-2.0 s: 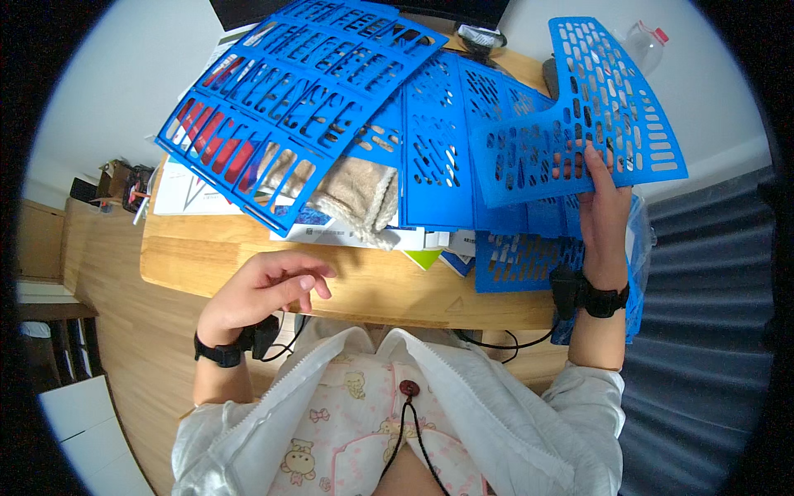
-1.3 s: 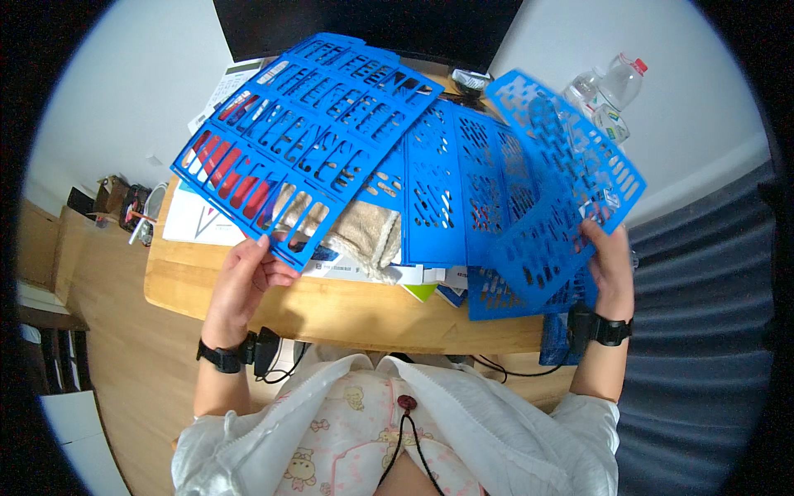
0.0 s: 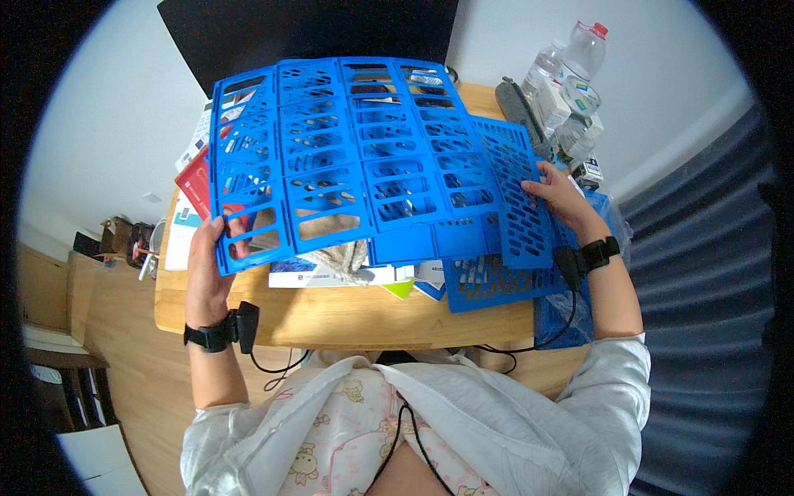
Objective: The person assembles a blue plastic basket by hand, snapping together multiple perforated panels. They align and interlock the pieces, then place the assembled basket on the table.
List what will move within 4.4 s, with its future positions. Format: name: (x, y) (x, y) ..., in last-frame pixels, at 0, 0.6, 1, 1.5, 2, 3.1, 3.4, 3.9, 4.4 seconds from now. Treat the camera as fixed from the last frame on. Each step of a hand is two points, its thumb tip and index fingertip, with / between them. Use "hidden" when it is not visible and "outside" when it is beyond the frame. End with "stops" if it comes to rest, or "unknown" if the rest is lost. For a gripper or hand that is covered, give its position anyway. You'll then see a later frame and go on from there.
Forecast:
large blue grid panel with wide slots: (350, 161) (365, 161) (390, 163) (398, 158) (374, 152) (334, 192) (333, 198) (307, 189) (199, 151)
blue L-shaped perforated divider: (511, 174) (513, 177) (523, 176) (523, 176) (540, 154) (554, 99) (555, 101) (548, 110) (536, 116)
left hand: (210, 213)/(229, 222) (233, 213)/(251, 214) (254, 212)/(272, 215) (254, 214)/(276, 219) (249, 243)/(269, 250) (231, 272)/(251, 281) (228, 274)/(247, 281) (200, 275)/(220, 278) (149, 271)/(156, 254)
right hand: (523, 186)/(524, 167) (527, 196)/(532, 167) (539, 191)/(536, 167) (544, 185)/(536, 166) (578, 176)/(569, 159) (572, 142)/(571, 115) (569, 141)/(566, 120) (576, 142)/(573, 120) (575, 151)/(568, 131)

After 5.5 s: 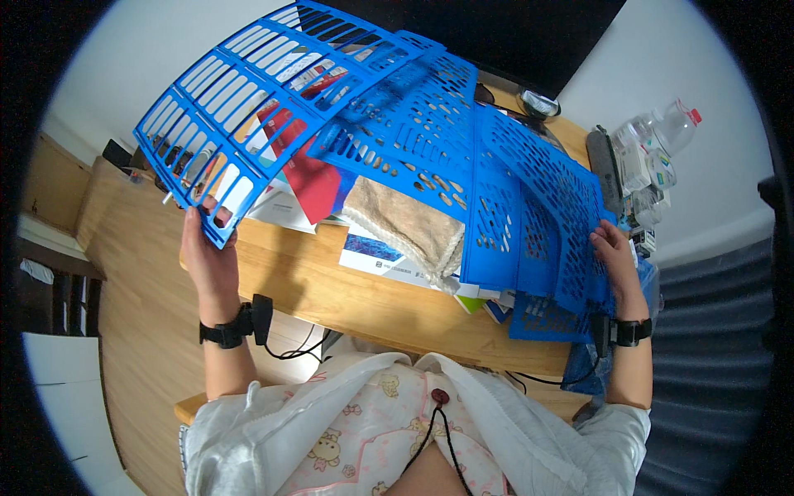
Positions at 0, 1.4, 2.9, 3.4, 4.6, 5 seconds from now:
large blue grid panel with wide slots: (263, 97) (233, 113) (359, 183) (403, 154) (415, 152) (417, 151)
blue L-shaped perforated divider: (564, 205) (582, 223) (582, 223) (582, 223) (582, 223) (583, 209)
blue L-shaped perforated divider: (403, 136) (390, 120) (438, 156) (400, 189) (392, 190) (392, 199)
left hand: (186, 211)/(203, 199) (174, 225)/(197, 215) (304, 227)/(333, 237) (331, 234)/(356, 236) (344, 251)/(348, 238) (336, 246)/(344, 236)
right hand: (592, 235)/(602, 218) (442, 147)/(438, 130) (470, 245)/(462, 242) (433, 270)/(414, 256) (565, 243)/(566, 206) (577, 244)/(586, 214)

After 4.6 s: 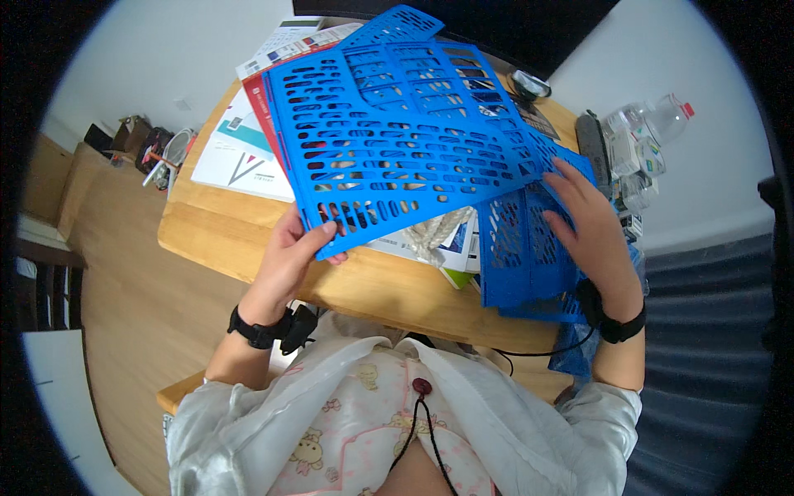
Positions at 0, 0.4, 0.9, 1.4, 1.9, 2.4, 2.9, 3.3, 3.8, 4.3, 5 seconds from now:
large blue grid panel with wide slots: (403, 124) (405, 123) (404, 128) (388, 117) (382, 123) (383, 133) (436, 117) (436, 132) (447, 168) (362, 72) (284, 22)
rectangular blue panel with diagonal slots: (527, 229) (527, 229) (527, 229) (527, 229) (527, 229) (527, 229) (527, 229) (527, 229) (527, 229) (577, 246) (645, 149)
blue L-shaped perforated divider: (564, 180) (572, 186) (564, 179) (575, 174) (675, 109) (471, 162) (377, 207) (393, 196) (387, 206) (294, 145) (231, 100)
blue L-shaped perforated divider: (378, 161) (378, 171) (371, 187) (355, 177) (347, 184) (348, 194) hidden hidden hidden hidden hidden
left hand: (329, 223)/(333, 210) (321, 218)/(329, 208) (321, 223)/(330, 211) (290, 224)/(297, 210) (285, 226)/(292, 211) (327, 222)/(337, 210) (316, 215)/(344, 205) (324, 222)/(339, 207) (298, 212)/(313, 197) (193, 203)/(208, 178) (170, 196)/(183, 176)
right hand: (553, 219)/(555, 183) (564, 222)/(573, 193) (576, 217)/(576, 193) (614, 202)/(611, 193) (698, 166)/(700, 144) (541, 115)/(522, 92) (434, 166)/(407, 145) (484, 158)/(456, 125) (591, 283)/(596, 242) (537, 310)/(545, 258) (724, 233)/(720, 221)

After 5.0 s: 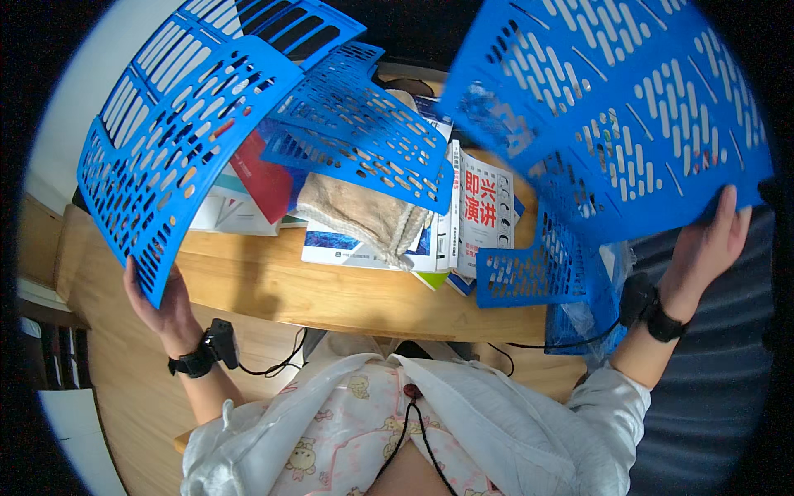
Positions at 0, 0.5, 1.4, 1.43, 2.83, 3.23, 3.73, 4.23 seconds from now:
large blue grid panel with wide slots: (198, 68) (193, 93) (287, 97) (291, 97) (344, 151) (343, 169) (342, 156) (322, 142)
rectangular blue panel with diagonal slots: (608, 105) (420, 161) (404, 201) (406, 201) (375, 182) (363, 194) (363, 178) (335, 160)
blue L-shaped perforated divider: (167, 155) (170, 172) (286, 170) (292, 168) (378, 223) (384, 239) (398, 235) (369, 204)
left hand: (128, 260)/(136, 239) (133, 264)/(141, 237) (242, 236)/(260, 212) (249, 233)/(267, 210) (237, 220)/(238, 216) (239, 229)/(255, 221) (255, 265)/(258, 218) (245, 244)/(249, 211)
right hand: (725, 190)/(718, 176) (510, 116)/(496, 112) (486, 138)/(481, 154) (485, 140)/(479, 156) (463, 164)/(452, 162) (473, 152)/(460, 152) (492, 128)/(482, 126) (591, 245)/(602, 241)

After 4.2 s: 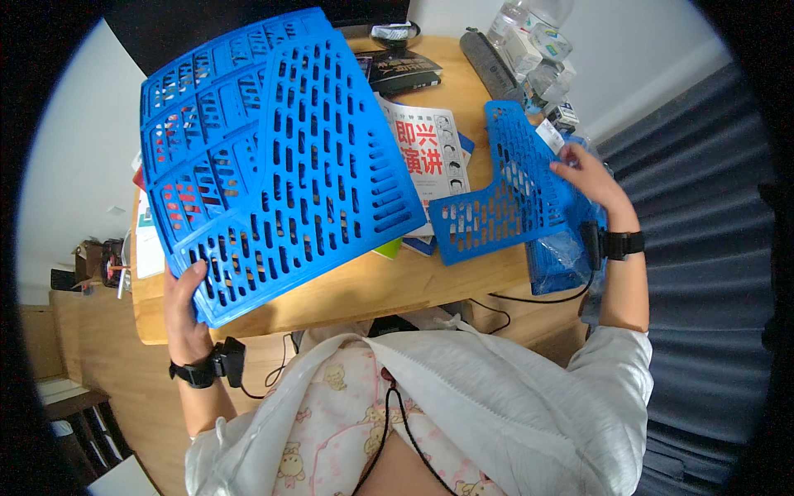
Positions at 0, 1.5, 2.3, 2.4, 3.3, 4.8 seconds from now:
large blue grid panel with wide slots: (242, 143) (259, 163) (261, 163) (261, 165) (253, 170) (263, 157)
rectangular blue panel with diagonal slots: (261, 155) (282, 176) (284, 171) (284, 172) (275, 175) (281, 170)
blue L-shaped perforated divider: (304, 186) (326, 198) (327, 133) (327, 135) (324, 212) hidden
blue L-shaped perforated divider: (515, 198) (599, 103) (328, 210) (328, 211) (436, 93) (329, 203)
left hand: (197, 264)/(196, 232) (230, 262)/(228, 232) (223, 254)/(234, 228) (223, 253)/(234, 228) (228, 248)/(238, 225) (226, 264)/(234, 240)
right hand: (551, 164)/(562, 159) (649, 137)/(656, 121) (388, 247)/(383, 246) (386, 249)/(379, 245) (519, 85)/(528, 60) (396, 159)/(399, 110)

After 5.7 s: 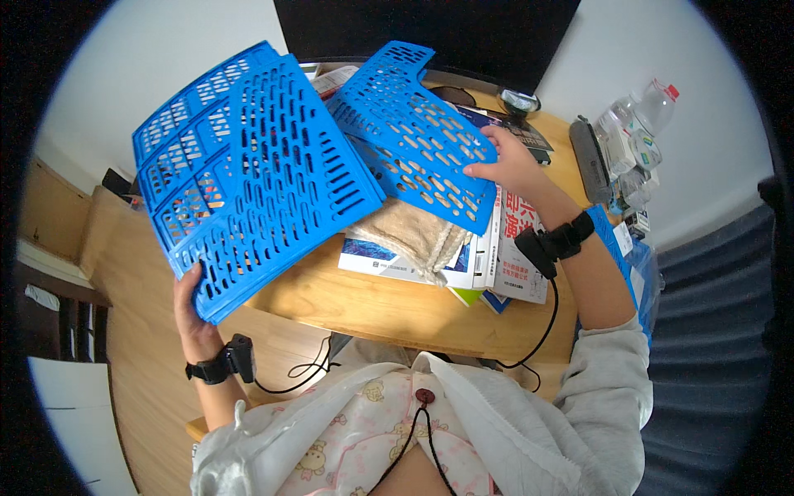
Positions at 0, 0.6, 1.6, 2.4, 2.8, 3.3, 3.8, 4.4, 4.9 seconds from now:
large blue grid panel with wide slots: (211, 167) (237, 176) (285, 183) (171, 190) (190, 176) (302, 175) (313, 180) (318, 164) (303, 152)
rectangular blue panel with diagonal slots: (223, 174) (258, 184) (304, 192) (183, 193) (203, 185) (325, 192) (334, 190) (332, 184) (318, 174)
blue L-shaped perforated divider: (273, 198) (316, 211) hidden hidden hidden hidden hidden hidden hidden
blue L-shaped perforated divider: (409, 130) (527, 90) (348, 245) (231, 206) (256, 204) hidden hidden hidden hidden
blue L-shaped perforated divider: (360, 143) (360, 143) (360, 143) (376, 136) (479, 87) (378, 264) (383, 259) (364, 238) (347, 216)
left hand: (196, 270)/(198, 242) (206, 278)/(213, 247) (221, 280)/(247, 248) (147, 283)/(154, 258) (155, 281)/(161, 248) (231, 262)/(247, 229) (249, 270)/(269, 239) (224, 262)/(239, 236) (213, 246)/(233, 225)
right hand: (467, 170)/(479, 135) (673, 115)/(666, 98) (369, 107)/(372, 96) (439, 136)/(445, 116) (553, 55)/(564, 68) (410, 194)/(427, 157) (367, 189)/(369, 143) (652, 236)/(658, 208) (606, 307)/(634, 269)

